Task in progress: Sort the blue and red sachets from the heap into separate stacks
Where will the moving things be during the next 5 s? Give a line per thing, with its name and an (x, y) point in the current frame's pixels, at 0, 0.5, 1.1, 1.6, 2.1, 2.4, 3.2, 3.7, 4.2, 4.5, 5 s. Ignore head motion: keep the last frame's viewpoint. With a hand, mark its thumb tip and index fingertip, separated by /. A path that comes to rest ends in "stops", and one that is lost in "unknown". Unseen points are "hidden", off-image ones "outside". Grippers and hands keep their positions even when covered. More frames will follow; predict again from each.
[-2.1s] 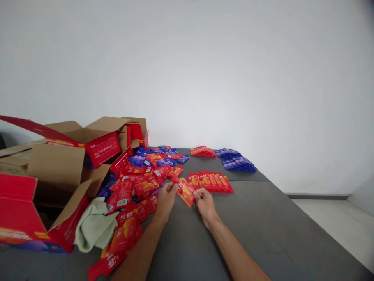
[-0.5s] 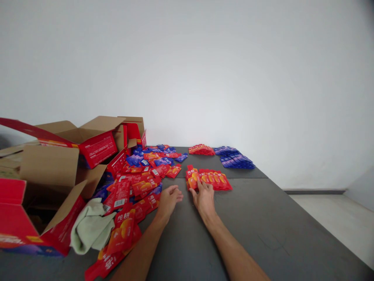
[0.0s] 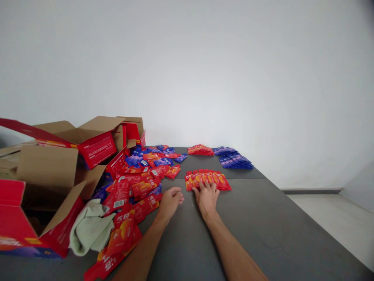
red sachet: (147, 205) (147, 205) (143, 207) (170, 195) (174, 201) (176, 201) (186, 184) (215, 178) (216, 179) (215, 179) hidden
left hand: (183, 193)/(182, 190) (182, 195)/(183, 193) (163, 204)/(165, 195) (172, 192)/(175, 187) (173, 184)/(170, 189) (173, 184)/(171, 191) (183, 190)/(181, 185) (185, 194)/(183, 191) (186, 196)/(184, 194) (180, 196)/(182, 191) (156, 193)/(155, 182)
right hand: (195, 187)/(199, 183) (195, 188)/(199, 182) (186, 195)/(184, 189) (181, 200)/(178, 194) (179, 197)/(180, 204) (182, 194)/(181, 200) (187, 194)/(191, 185) (213, 183)/(218, 182) (215, 182)/(219, 181) (213, 182)/(216, 179) (191, 191)/(190, 185)

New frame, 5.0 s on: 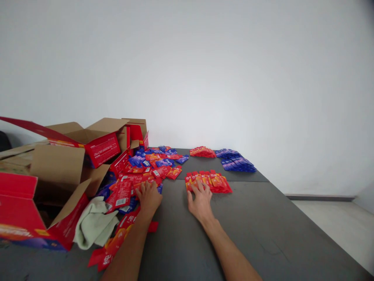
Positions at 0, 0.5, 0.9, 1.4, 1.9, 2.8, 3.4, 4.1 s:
red sachet: hidden (154, 188) (178, 194) (179, 189) (176, 192) (204, 178) (208, 180) hidden
left hand: (157, 193)/(156, 182) (162, 187)/(164, 185) (181, 192)/(180, 191) (183, 188)/(183, 190) (172, 183)/(173, 190) (175, 185)/(177, 187) (181, 187)/(181, 191) (176, 183)/(179, 178)
right hand: (191, 192)/(190, 186) (187, 196)/(185, 191) (184, 193)/(183, 190) (181, 198)/(177, 198) (179, 206)/(177, 190) (204, 184)/(208, 180) (207, 184)/(213, 182) (196, 186)/(197, 181)

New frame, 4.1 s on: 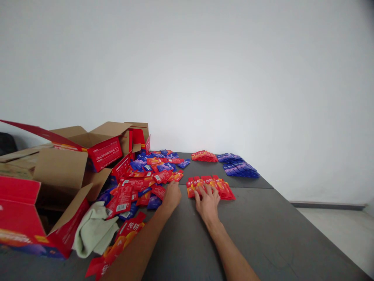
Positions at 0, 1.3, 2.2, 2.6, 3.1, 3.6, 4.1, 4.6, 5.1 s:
red sachet: (176, 178) (180, 189) (182, 188) (187, 186) (203, 186) (204, 186) hidden hidden hidden
left hand: (177, 189)/(180, 183) (183, 195)/(180, 191) (184, 193)/(185, 194) (186, 193)/(188, 196) (186, 194)/(189, 197) (187, 200)/(189, 199) (187, 205)/(188, 192) (207, 204)/(204, 184) (207, 199)/(209, 187)
right hand: (198, 192)/(198, 187) (185, 200)/(184, 199) (184, 204)/(188, 192) (188, 200)/(191, 190) (203, 191)/(208, 186) (202, 192)/(208, 186) (202, 193)/(208, 186) (215, 198)/(221, 183) (217, 198)/(219, 186)

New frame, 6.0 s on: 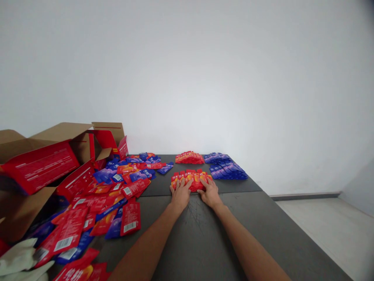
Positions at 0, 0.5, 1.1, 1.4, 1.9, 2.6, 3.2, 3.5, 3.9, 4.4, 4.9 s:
row of overlapping red sachets: (192, 180) (191, 172) (190, 171) (190, 170) (189, 170) (191, 173) stops
left hand: (188, 192)/(191, 181) (192, 181)/(191, 172) (191, 178)/(190, 170) (191, 177)/(190, 169) (190, 181)/(189, 169) (172, 206)/(171, 191) (149, 217)/(145, 202) (126, 221)/(129, 213) (111, 228)/(116, 219) (113, 235)/(110, 229) unknown
right hand: (200, 190)/(201, 179) (198, 181)/(200, 171) (198, 179)/(199, 169) (198, 178)/(199, 169) (199, 179)/(200, 167) (186, 204)/(186, 187) (170, 229)/(171, 210) (137, 233)/(136, 217) (121, 247)/(120, 231) (127, 255)/(125, 239) (129, 256)/(125, 240)

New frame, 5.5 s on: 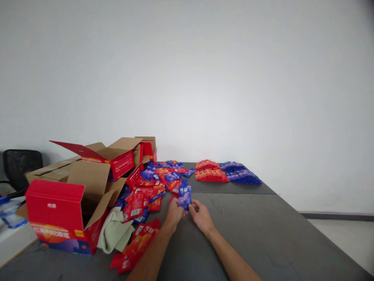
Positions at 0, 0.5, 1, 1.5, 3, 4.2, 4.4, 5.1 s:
blue sachet: (185, 196) (197, 203) (202, 211) (203, 210) (205, 195) stops
blue sachet: (158, 197) (158, 197) (158, 197) (158, 197) (158, 197) (160, 195) (166, 192) (189, 194)
left hand: (186, 208)/(183, 204) (197, 218)/(194, 210) (200, 221)/(200, 215) (202, 216)/(200, 217) (169, 199)/(169, 197) (172, 199)/(168, 196) (175, 200)/(172, 193) (182, 201)/(185, 188)
right hand: (190, 205)/(188, 203) (199, 201)/(200, 206) (204, 198)/(203, 205) (205, 197)/(203, 200) (200, 208)/(199, 199) (196, 210)/(194, 203) (196, 210)/(194, 202) (196, 207)/(196, 196)

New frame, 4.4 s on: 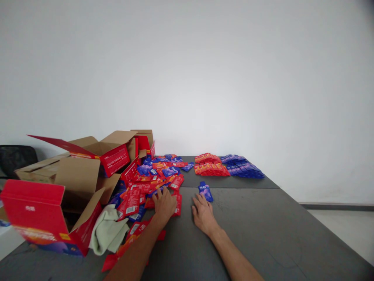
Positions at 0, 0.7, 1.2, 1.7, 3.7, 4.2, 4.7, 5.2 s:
blue sachet: (161, 189) (187, 192) (187, 194) (189, 201) (183, 198) (188, 202) (192, 202) (197, 191)
left hand: (172, 197)/(169, 190) (179, 199)/(183, 185) (185, 199)/(183, 187) (196, 207)/(193, 203) unknown
right hand: (195, 207)/(193, 199) (194, 205)/(194, 192) (192, 200)/(189, 206) (197, 197)/(195, 208) (196, 196)/(192, 200) (197, 198)/(194, 205) (200, 197)/(196, 201) (206, 205)/(203, 191)

